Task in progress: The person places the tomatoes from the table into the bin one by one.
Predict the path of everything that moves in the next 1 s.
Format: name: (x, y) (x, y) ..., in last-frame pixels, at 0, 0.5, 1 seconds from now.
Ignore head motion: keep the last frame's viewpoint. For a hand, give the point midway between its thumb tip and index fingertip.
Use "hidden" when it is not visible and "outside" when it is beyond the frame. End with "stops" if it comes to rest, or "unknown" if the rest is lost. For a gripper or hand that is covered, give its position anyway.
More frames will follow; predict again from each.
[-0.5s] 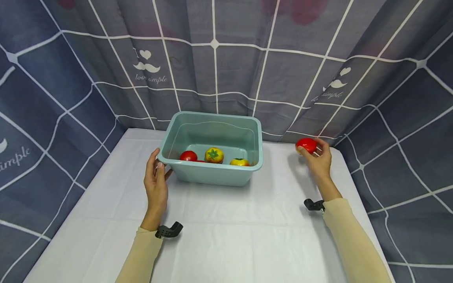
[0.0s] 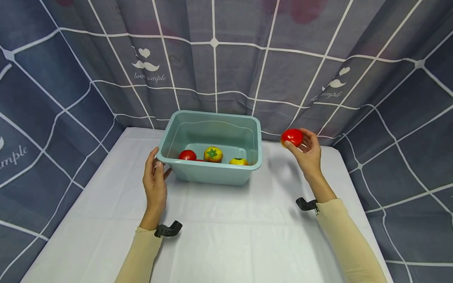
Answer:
red tomato: (292, 138) (272, 132) (251, 131)
right hand: (295, 136) (274, 131) (246, 130)

